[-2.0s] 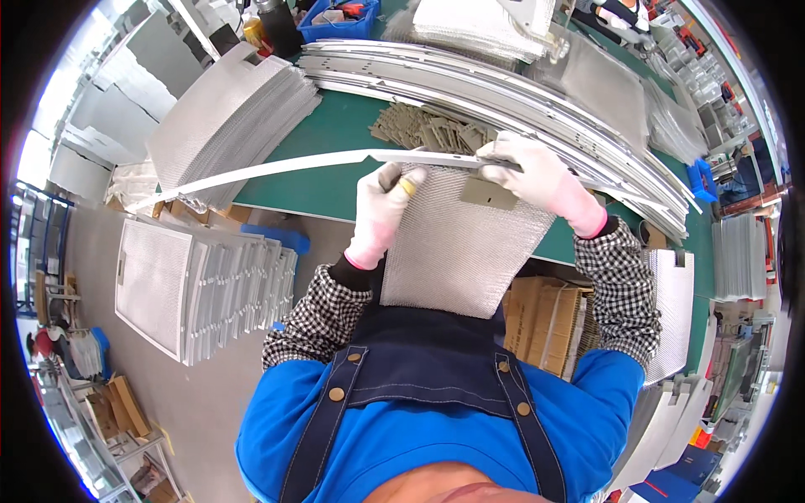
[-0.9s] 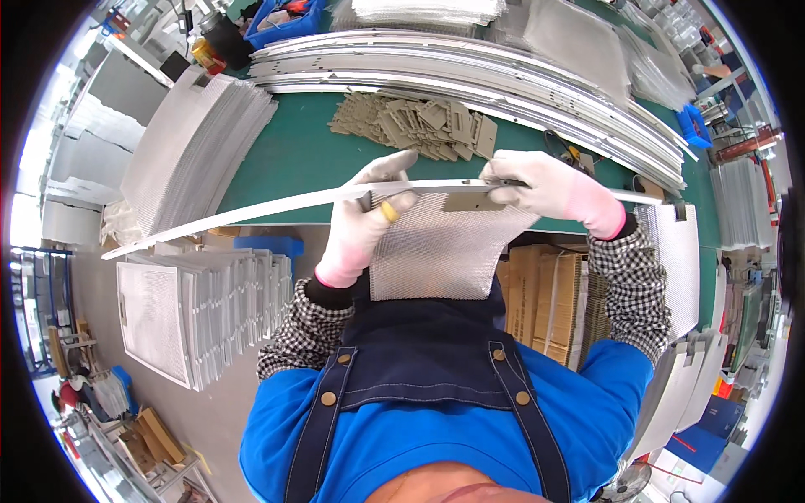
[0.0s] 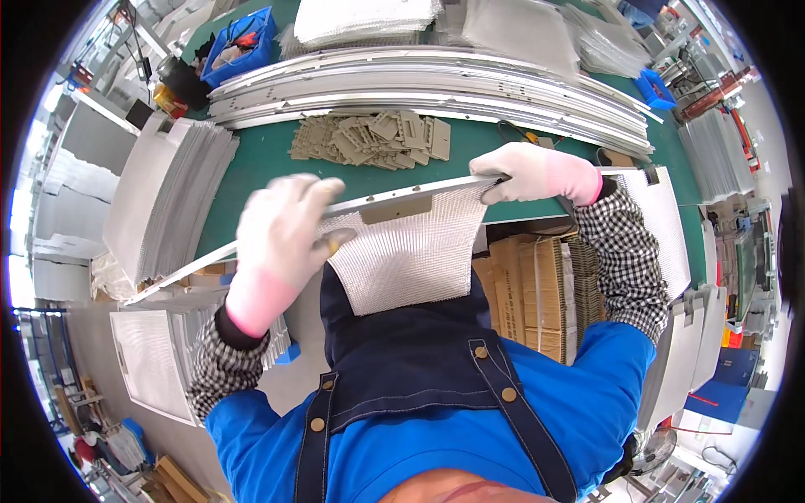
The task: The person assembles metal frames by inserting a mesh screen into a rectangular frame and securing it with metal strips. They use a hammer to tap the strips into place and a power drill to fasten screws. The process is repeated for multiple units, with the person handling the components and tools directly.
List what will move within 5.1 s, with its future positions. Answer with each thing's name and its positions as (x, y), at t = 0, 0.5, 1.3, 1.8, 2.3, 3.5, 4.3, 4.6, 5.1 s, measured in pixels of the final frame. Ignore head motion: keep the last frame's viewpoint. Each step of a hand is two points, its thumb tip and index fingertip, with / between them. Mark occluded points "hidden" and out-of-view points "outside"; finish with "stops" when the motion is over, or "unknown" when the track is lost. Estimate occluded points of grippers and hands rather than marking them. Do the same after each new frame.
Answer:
silver mesh filter panel: (409, 251) (397, 247) (455, 128) (481, 131) (428, 157) (441, 146) (388, 242) (431, 266) (434, 276)
long metal frame strip: (371, 200) (367, 190) outside (517, 4) (450, 19) (448, 21) (490, 175) (552, 237) (556, 260)
left hand: (340, 210)/(335, 187) (333, 210)/(317, 205) outside outside/(418, 2) (346, 85)/(355, 83) (335, 132)/(334, 130) (320, 207)/(316, 201) (389, 204)/(381, 194) (403, 211)/(402, 200)
right hand: (487, 203)/(487, 183) (465, 221)/(465, 207) (542, 179)/(533, 158) (565, 189)/(548, 168) (516, 188)/(498, 169) (539, 190)/(522, 173) (437, 314)/(428, 302) (531, 196)/(525, 167) (446, 205)/(455, 189)

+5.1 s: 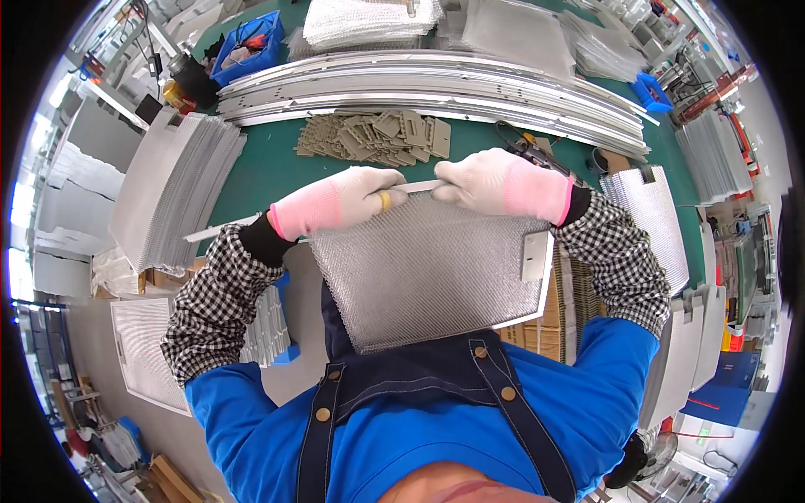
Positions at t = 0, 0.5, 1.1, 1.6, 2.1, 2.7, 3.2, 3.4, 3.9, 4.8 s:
silver mesh filter panel: (430, 264) (424, 261) (420, 261) (414, 268) (417, 262) (408, 270) (398, 263) (383, 245) (411, 109) (389, 261)
long metal frame strip: (550, 249) (536, 243) (534, 255) (525, 248) (524, 252) (510, 257) (501, 187) (451, 173) (531, 136) (285, 308)
left hand: (401, 199)/(401, 191) (390, 203)/(388, 195) (338, 204)/(342, 189) (348, 216)/(345, 213) (336, 213)/(332, 208) (319, 226)/(328, 217) (326, 223)/(322, 214) (295, 232)/(295, 236) (288, 174)/(299, 169) (289, 212)/(285, 207)
right hand: (443, 196)/(452, 183) (404, 193)/(410, 185) (378, 199)/(384, 191) (359, 205)/(380, 204) (380, 204)/(388, 198) (342, 223)/(358, 222) (362, 225)/(354, 196) (471, 308)/(466, 297) (545, 67)/(540, 39) (399, 203)/(389, 184)

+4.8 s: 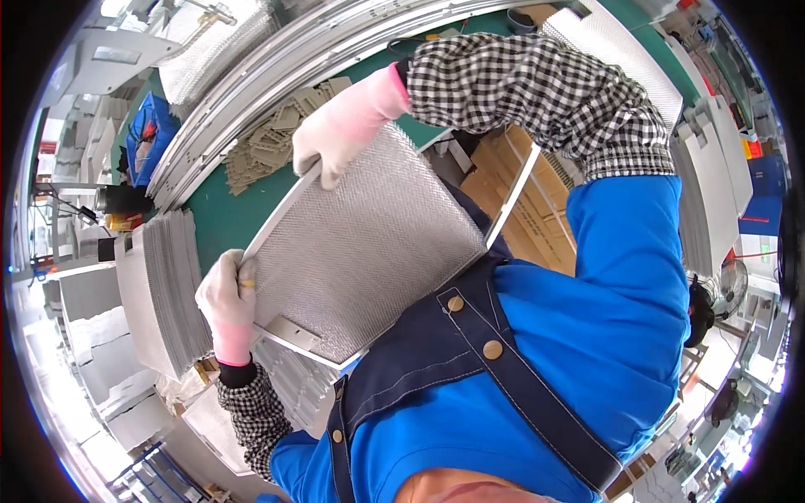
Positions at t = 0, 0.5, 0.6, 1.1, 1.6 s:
silver mesh filter panel: (358, 245) (348, 264) (344, 271) (353, 251) (371, 238)
long metal frame strip: (292, 346) (281, 352) (278, 352) (277, 323) (250, 258)
left hand: (247, 261)/(241, 259) (288, 245)/(287, 231) (294, 245)/(293, 231) (300, 207)/(291, 201) (366, 161)/(356, 154)
right hand: (329, 189)/(314, 175) (305, 215)/(304, 203) (313, 212)/(322, 199) (375, 155)/(378, 148) (414, 143)/(418, 127)

